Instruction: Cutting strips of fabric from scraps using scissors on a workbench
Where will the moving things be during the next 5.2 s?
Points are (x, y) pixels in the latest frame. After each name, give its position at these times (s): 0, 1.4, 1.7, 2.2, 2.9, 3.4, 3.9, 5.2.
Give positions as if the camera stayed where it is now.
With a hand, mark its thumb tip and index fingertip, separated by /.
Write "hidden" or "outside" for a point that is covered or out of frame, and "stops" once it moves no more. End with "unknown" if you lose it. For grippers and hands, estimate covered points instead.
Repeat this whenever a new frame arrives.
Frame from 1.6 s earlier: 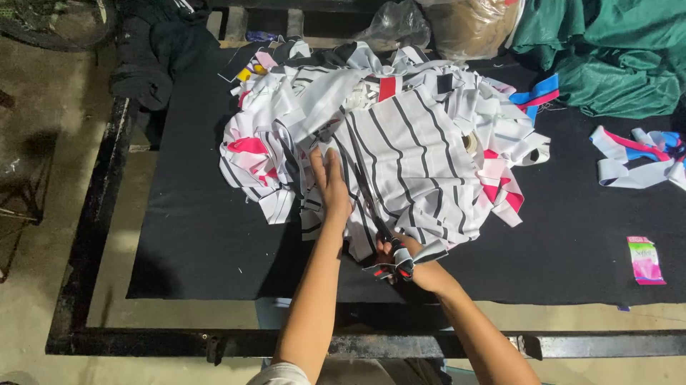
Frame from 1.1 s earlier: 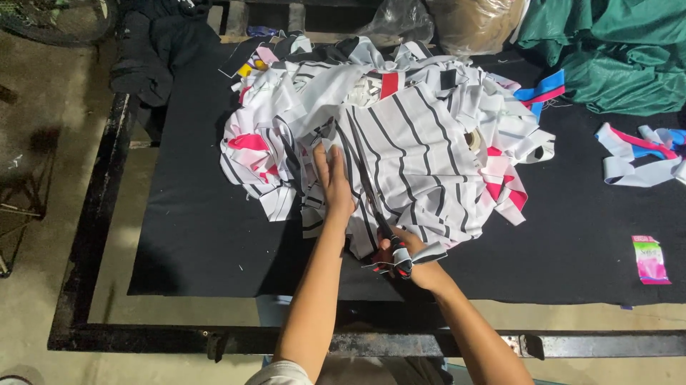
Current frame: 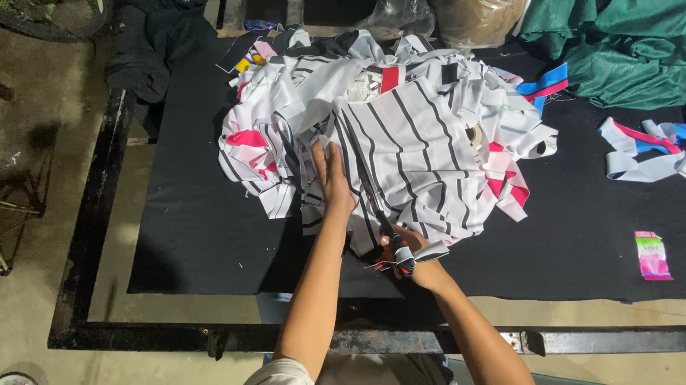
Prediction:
large tailor scissors: (375, 205) (302, 150) (380, 191) (378, 241) (357, 190) (359, 188) (362, 188) (366, 184)
left hand: (332, 145)/(328, 136) (323, 155)/(293, 140) (318, 137)/(305, 116) (315, 136)/(298, 116) (316, 138)/(294, 118) stops
right hand: (384, 254)/(374, 244) (288, 207)/(291, 198) (378, 243)/(381, 245) (404, 281)/(395, 290) (362, 229)/(358, 238) (359, 224)/(357, 232) (368, 224)/(366, 231) (373, 220)/(373, 234)

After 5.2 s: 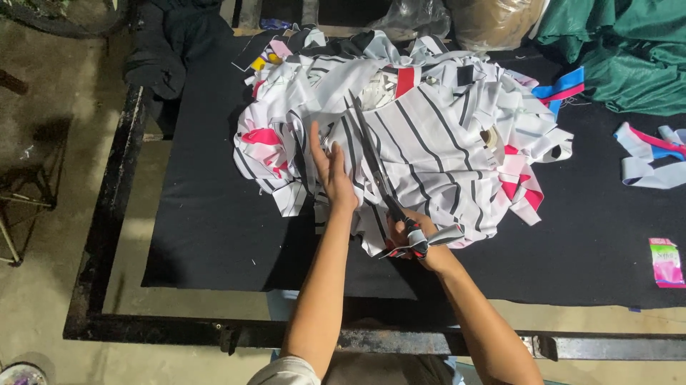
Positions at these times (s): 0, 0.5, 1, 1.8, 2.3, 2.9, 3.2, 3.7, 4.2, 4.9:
large tailor scissors: (382, 184) (381, 176) (379, 173) (384, 173) (443, 155) (447, 151) stops
wide white fabric piece with black stripes: (416, 168) (415, 169) (413, 169) (414, 169) (402, 162) (406, 141) stops
narrow white fabric strip with black stripe: hidden hidden hidden (356, 203) (368, 209) (390, 209) (414, 192) (432, 187) (423, 183) (414, 188)
left hand: (335, 141)/(312, 122) (338, 142)/(314, 121) (340, 142)/(318, 121) (339, 141)/(317, 120) (356, 148)/(334, 122) (409, 176)/(408, 144) (418, 201)/(424, 160) (391, 198)/(402, 164) (366, 174)/(371, 141) (397, 190)/(407, 157)
right hand: (387, 220)/(387, 235) (384, 212)/(383, 222) (385, 212)/(383, 224) (409, 208)/(403, 225) (435, 198)/(453, 186) (430, 185)/(459, 160) (422, 188)/(430, 189) (489, 175)/(495, 179) (492, 178)/(511, 176) (418, 201)/(420, 204)

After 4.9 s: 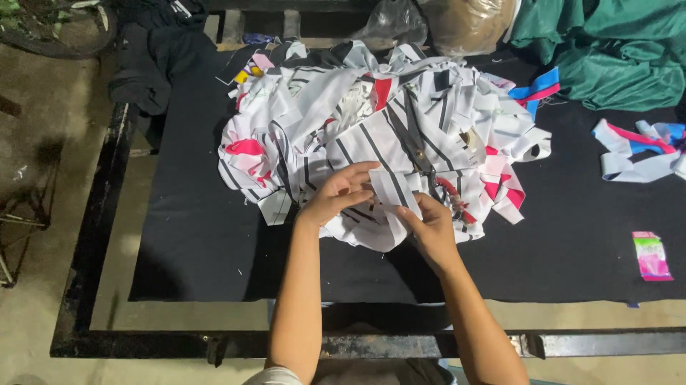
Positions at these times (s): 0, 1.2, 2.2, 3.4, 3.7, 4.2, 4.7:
large tailor scissors: (419, 156) (419, 156) (419, 156) (475, 146) (488, 147) (463, 156) (483, 149)
wide white fabric piece with black stripes: (375, 142) (375, 142) (376, 151) (390, 170) (370, 204) (308, 191) (365, 211)
narrow white fabric strip with black stripe: (390, 192) (419, 179) (305, 105) stops
left hand: (374, 195)/(383, 163) (366, 180)/(369, 180) (337, 163)/(331, 155) (336, 161)/(322, 161) (303, 132)/(303, 133) (259, 115)/(247, 103) (409, 241)/(385, 226)
right hand: (395, 205)/(398, 208) (472, 182)/(492, 166) (414, 193)/(434, 171) (467, 182)/(474, 162) (476, 183)/(482, 166) (458, 186)/(468, 171) (475, 181)/(489, 166)

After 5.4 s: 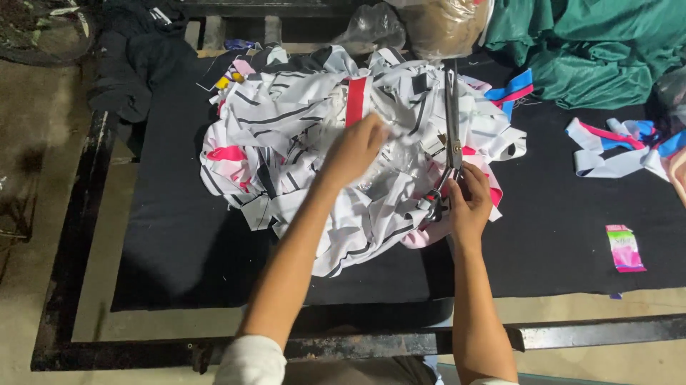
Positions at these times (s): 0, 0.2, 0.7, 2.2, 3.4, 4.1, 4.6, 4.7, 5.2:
large tailor scissors: (454, 147) (453, 147) (458, 150) (402, 148) stops
wide white fabric piece with black stripes: (364, 214) (364, 212) (392, 176) (312, 227) (354, 132) (365, 167) (375, 197) (378, 220) (381, 145)
left hand: (383, 136)/(382, 135) (393, 84)/(386, 87) outside/(412, 3) (275, 198)/(278, 173) (300, 74)/(278, 37) (327, 231)/(318, 229) (304, 247)/(291, 244) (305, 261)/(301, 252) (297, 102)/(296, 56)
right hand: (448, 179)/(460, 167) (450, 181)/(457, 167) (452, 180)/(460, 167) (370, 224)/(364, 216) (407, 114)/(437, 48) (408, 231)/(410, 218) (467, 229)/(465, 222) (470, 234)/(469, 224) (462, 106)/(472, 44)

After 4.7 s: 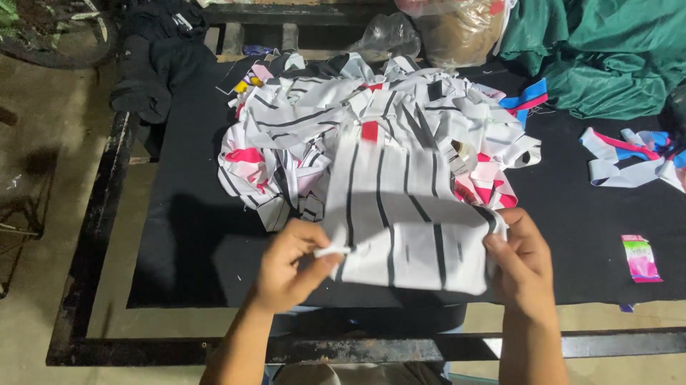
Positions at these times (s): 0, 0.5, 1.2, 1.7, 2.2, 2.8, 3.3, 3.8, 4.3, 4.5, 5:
wide white fabric piece with black stripes: (402, 219) (410, 144) (376, 107) (357, 141) (355, 137) (353, 156) (345, 175) (350, 179) (370, 95) (349, 130) (346, 168)
left hand: (331, 257)/(327, 248) (335, 98)/(333, 54) (330, 50)/(324, 1) (342, 206)/(319, 204) (337, 174)/(339, 177) (316, 196)/(314, 188) (317, 247)/(323, 221) (309, 238)/(315, 215) (339, 110)/(313, 55) (345, 146)/(314, 116) (311, 227)/(277, 202)
right hand: (493, 236)/(492, 226) (494, 107)/(503, 47) (459, 80)/(467, 26) (423, 182)/(435, 159) (399, 179)/(424, 157) (433, 187)/(416, 189) (389, 242)/(372, 240) (406, 241)/(409, 252) (425, 118)/(421, 97) (383, 161)/(381, 165) (385, 232)/(396, 212)

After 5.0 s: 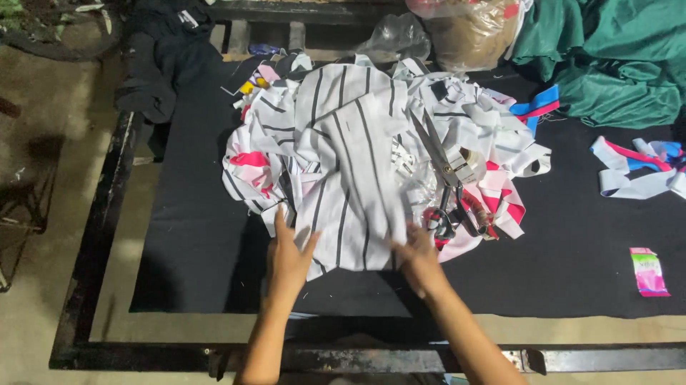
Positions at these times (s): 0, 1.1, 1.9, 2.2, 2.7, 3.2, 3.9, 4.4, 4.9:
wide white fabric piece with black stripes: (352, 176) (380, 89) (376, 138) (377, 138) (375, 132) (375, 136) (368, 140) (365, 139) (363, 135)
left hand: (316, 237)/(282, 211) (333, 72)/(324, 66) (332, 187)/(333, 185) (347, 190)/(340, 193) (346, 186)/(338, 179) (340, 183)/(330, 175) (321, 179)/(308, 170) (387, 210)/(383, 218) (391, 209)/(386, 233)
right hand: (392, 243)/(403, 223) (438, 79)/(445, 72) (441, 192)/(455, 177) (439, 193)/(453, 179) (439, 193)/(453, 182) (441, 194)/(452, 183) (415, 209)/(415, 189) (413, 207)/(414, 184) (405, 210)/(409, 190)

